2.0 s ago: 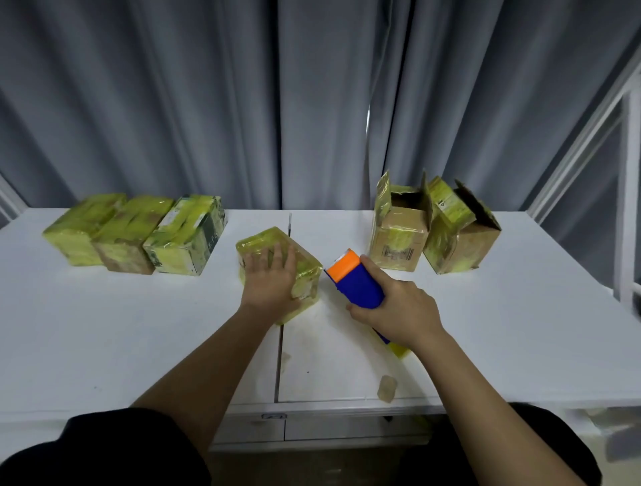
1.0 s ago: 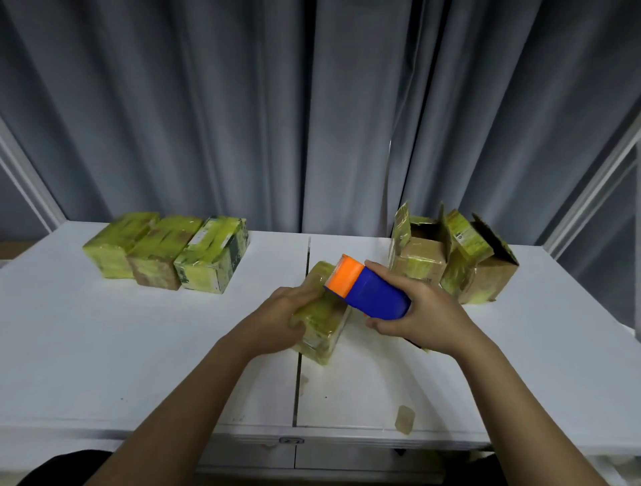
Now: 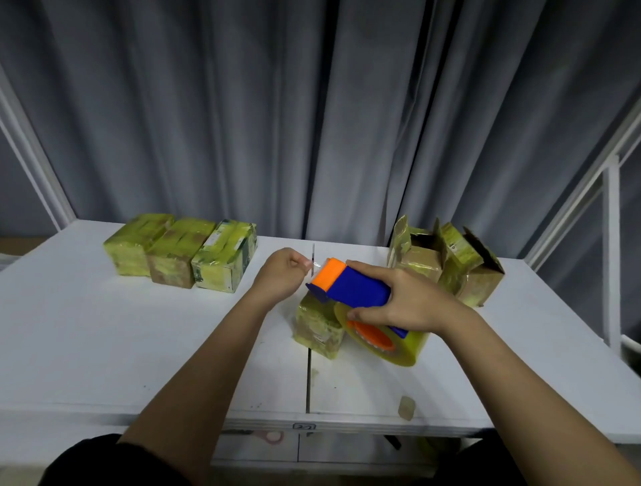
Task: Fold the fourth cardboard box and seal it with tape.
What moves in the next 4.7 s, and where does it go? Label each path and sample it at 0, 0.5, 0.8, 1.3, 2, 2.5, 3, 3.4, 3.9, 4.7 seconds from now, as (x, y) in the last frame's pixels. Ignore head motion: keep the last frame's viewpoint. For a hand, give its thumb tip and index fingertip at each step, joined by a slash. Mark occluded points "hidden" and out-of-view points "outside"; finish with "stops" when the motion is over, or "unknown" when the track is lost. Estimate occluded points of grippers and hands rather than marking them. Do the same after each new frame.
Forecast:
small cardboard box covered in yellow tape: (320, 320) (320, 320) (320, 320) (320, 320) (329, 311) (327, 298) (325, 293) (330, 289) (331, 291) (332, 285)
blue and orange tape dispenser: (369, 309) (384, 324) (375, 322) (367, 323) (368, 327) (358, 311) (353, 309) (359, 320) (394, 330) (381, 330)
left hand: (306, 258)/(307, 265) (293, 274)/(290, 279) (287, 287)/(285, 292) (293, 302)/(294, 309) (321, 333)/(333, 291) (315, 306)/(316, 279) (321, 314)/(317, 275) (325, 309)/(315, 275) (323, 304)/(316, 271) (337, 322)/(316, 283)
right hand: (345, 311)/(346, 257) (355, 320)/(352, 276) (342, 314)/(340, 279) (337, 315)/(333, 285) (335, 319)/(335, 285) (337, 297)/(350, 279) (336, 322)/(330, 279) (352, 328)/(340, 287) (390, 337)/(369, 293) (375, 338)/(364, 292)

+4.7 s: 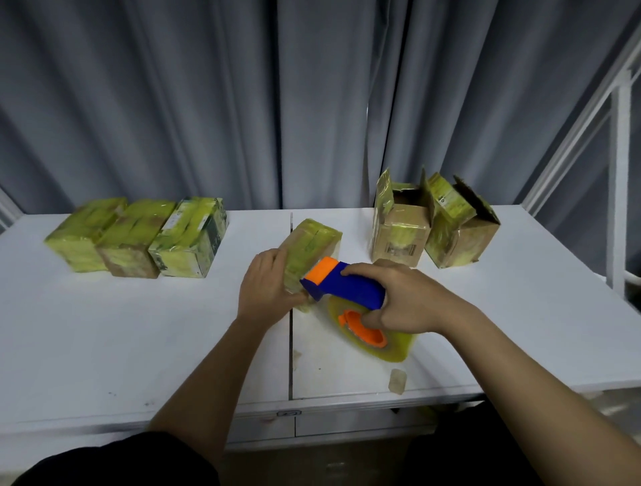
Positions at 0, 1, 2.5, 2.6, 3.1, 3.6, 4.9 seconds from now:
small cardboard box covered in yellow tape: (306, 259) (319, 263) (305, 252) (310, 255) (312, 253) (304, 265) (296, 266)
blue and orange tape dispenser: (359, 307) (369, 339) (363, 325) (357, 312) (384, 293) (394, 309) (393, 310)
left hand: (316, 298)/(290, 257) (308, 285)/(293, 243) (300, 273)/(281, 240) (303, 275)/(286, 242) (308, 275)/(289, 243) (315, 312)/(286, 283) (293, 277)/(269, 258)
right hand: (353, 317)/(337, 265) (349, 344)/(334, 297) (337, 311)/(334, 299) (339, 303)/(326, 288) (383, 327)/(375, 272) (376, 353)/(374, 316) (326, 271)/(335, 248)

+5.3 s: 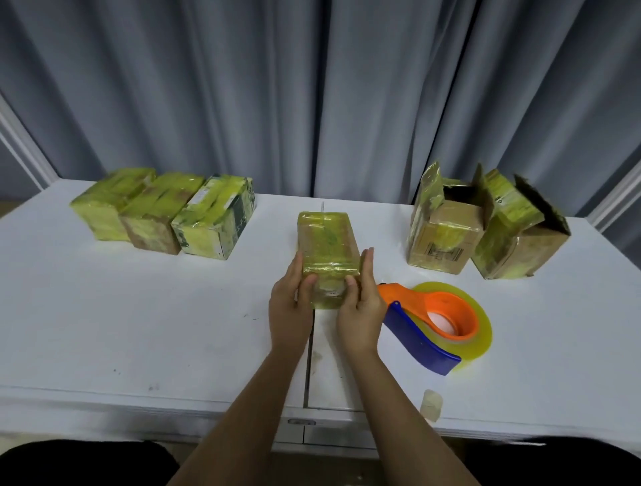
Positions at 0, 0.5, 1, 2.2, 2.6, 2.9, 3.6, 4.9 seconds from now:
small cardboard box covered in yellow tape: (329, 258) (318, 258) (311, 252) (318, 252) (320, 251) (292, 270) (326, 259) (318, 258)
blue and orange tape dispenser: (436, 323) (436, 323) (436, 323) (436, 323) (436, 323) (436, 323) (437, 295) (432, 280)
left hand: (308, 273)/(301, 249) (273, 265)/(272, 245) (306, 310)/(280, 262) (305, 268)/(269, 247) (317, 258)/(288, 242) (249, 262)/(242, 227) (327, 240)/(324, 213) (247, 233)/(254, 232)
right hand: (354, 279)/(375, 249) (339, 283)/(322, 267) (327, 266)/(311, 255) (324, 265)/(311, 256) (353, 232)/(352, 213) (332, 287)/(323, 262) (431, 313)/(439, 271) (414, 267)/(412, 252)

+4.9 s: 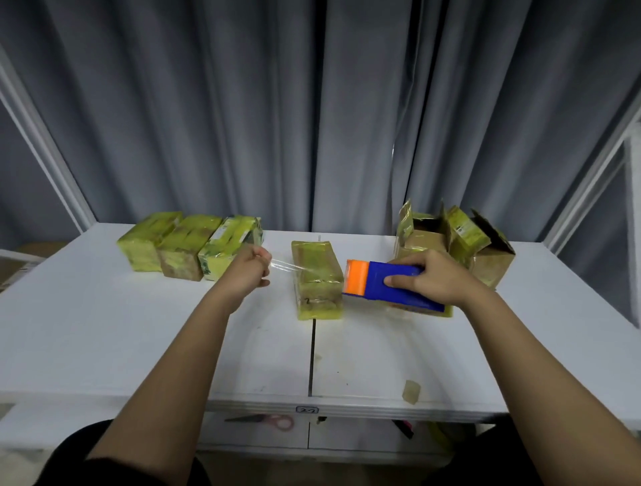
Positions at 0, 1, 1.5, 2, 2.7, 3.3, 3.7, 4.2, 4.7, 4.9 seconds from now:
blue and orange tape dispenser: (398, 286) (401, 269) (396, 270) (391, 282) (393, 282) (390, 283) (392, 279) (370, 296) (355, 304) (361, 305)
left hand: (263, 257)/(269, 256) (285, 263)/(282, 274) (282, 270)/(277, 283) (289, 285)/(285, 299) (314, 271)/(306, 262) (352, 317)/(323, 289) (336, 304)/(323, 284) (322, 297)/(314, 276) (316, 291)/(313, 269) (317, 294)/(312, 272)
right hand: (385, 277)/(385, 267) (374, 253)/(389, 250) (369, 254)/(382, 251) (367, 262)/(377, 260) (368, 262)/(378, 261) (373, 304)/(373, 269) (386, 297)/(382, 261) (364, 305)/(363, 268) (357, 323)/(356, 276) (369, 325)/(365, 279)

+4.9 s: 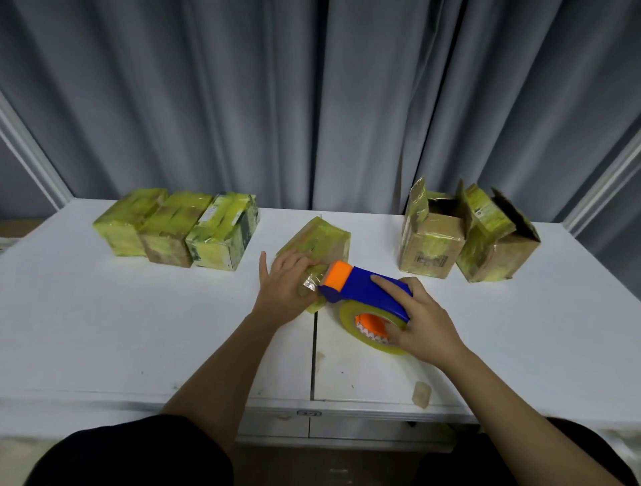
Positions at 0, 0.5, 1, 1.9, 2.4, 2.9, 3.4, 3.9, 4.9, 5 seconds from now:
small cardboard box covered in yellow tape: (314, 259) (316, 259) (316, 260) (320, 259) (317, 258) (318, 259) (319, 259) (306, 265) (304, 291) (303, 291)
blue and orange tape dispenser: (370, 303) (377, 310) (384, 320) (380, 330) (378, 336) (408, 321) (407, 303) (411, 308) stops
left hand: (320, 288)/(314, 262) (314, 284)/(310, 260) (319, 280)/(310, 256) (318, 280)/(316, 259) (314, 283)/(311, 260) (311, 282)/(311, 262) (314, 279)/(315, 260) (314, 294)/(307, 275) (307, 325)/(311, 285) (307, 320)/(312, 280)
right hand: (378, 325)/(375, 273) (381, 318)/(376, 269) (385, 333)/(381, 277) (374, 331)/(360, 287) (353, 322)/(346, 300) (390, 327)/(377, 284) (418, 344)/(392, 306) (341, 284)/(340, 274) (352, 304)/(364, 291) (344, 311)/(352, 298)

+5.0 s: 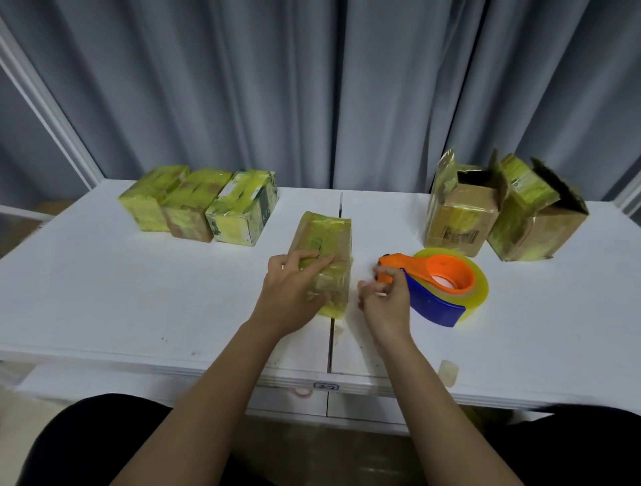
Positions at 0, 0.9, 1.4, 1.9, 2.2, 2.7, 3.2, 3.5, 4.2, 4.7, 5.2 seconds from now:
left hand: (325, 291)/(330, 250) (305, 292)/(319, 244) (291, 289)/(292, 258) (269, 300)/(285, 282) (290, 265)/(281, 272) (301, 288)/(282, 273) (312, 256)/(321, 243) (313, 259)/(322, 246) (321, 290)/(321, 245) (295, 272)/(285, 246) (295, 319)/(283, 281)
right hand: (364, 282)/(373, 269) (355, 261)/(348, 265) (330, 255)/(316, 250) (328, 256)/(313, 251) (328, 256)/(312, 251) (326, 258)/(311, 254) (335, 264)/(323, 249) (322, 270)/(326, 251) (321, 272)/(325, 251) (333, 278)/(330, 249) (336, 278)/(330, 247)

